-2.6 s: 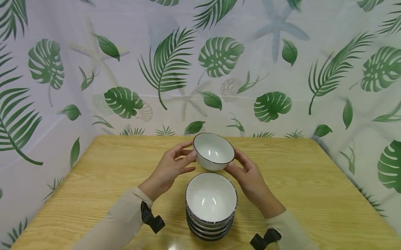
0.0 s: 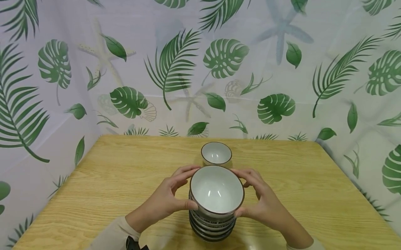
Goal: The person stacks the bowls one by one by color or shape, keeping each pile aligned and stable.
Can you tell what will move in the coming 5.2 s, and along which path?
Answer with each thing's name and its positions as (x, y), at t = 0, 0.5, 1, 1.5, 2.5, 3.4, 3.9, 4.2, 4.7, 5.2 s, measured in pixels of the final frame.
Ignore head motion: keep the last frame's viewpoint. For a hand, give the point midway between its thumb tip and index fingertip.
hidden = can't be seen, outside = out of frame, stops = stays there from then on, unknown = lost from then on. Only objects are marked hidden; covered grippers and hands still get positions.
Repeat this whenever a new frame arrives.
left hand: (207, 180) (206, 183) (206, 182) (205, 183) (192, 162) (191, 162) (190, 163) (191, 162) (192, 165) (190, 166)
right hand: (234, 186) (232, 187) (232, 187) (234, 186) (243, 160) (238, 157) (233, 158) (231, 156) (229, 156) (228, 158)

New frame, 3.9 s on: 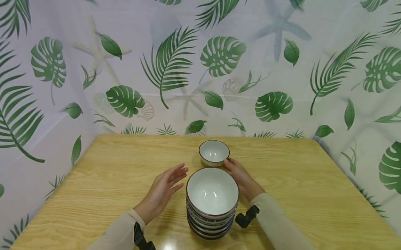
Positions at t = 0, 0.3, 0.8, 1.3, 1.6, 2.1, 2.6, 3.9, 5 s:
white bowl with brown rim: (214, 153) (214, 153) (213, 152) (214, 153) (216, 155) (215, 156) (215, 155) (207, 153) (210, 143)
left hand: (188, 162) (189, 161) (190, 164) (188, 165) (188, 166) (188, 166) (189, 165) (197, 149) (201, 141)
right hand: (231, 156) (229, 155) (227, 155) (226, 156) (230, 156) (231, 157) (231, 155) (227, 148) (229, 141)

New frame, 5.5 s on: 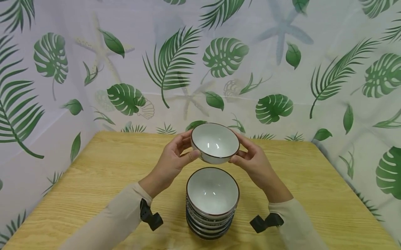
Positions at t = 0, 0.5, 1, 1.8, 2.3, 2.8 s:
white bowl with brown rim: (215, 143) (216, 152) (217, 169) (216, 184) (214, 187) (214, 187)
left hand: (204, 139) (205, 146) (207, 159) (206, 172) (205, 176) (204, 176)
right hand: (233, 142) (235, 150) (236, 162) (234, 177) (233, 181) (233, 181)

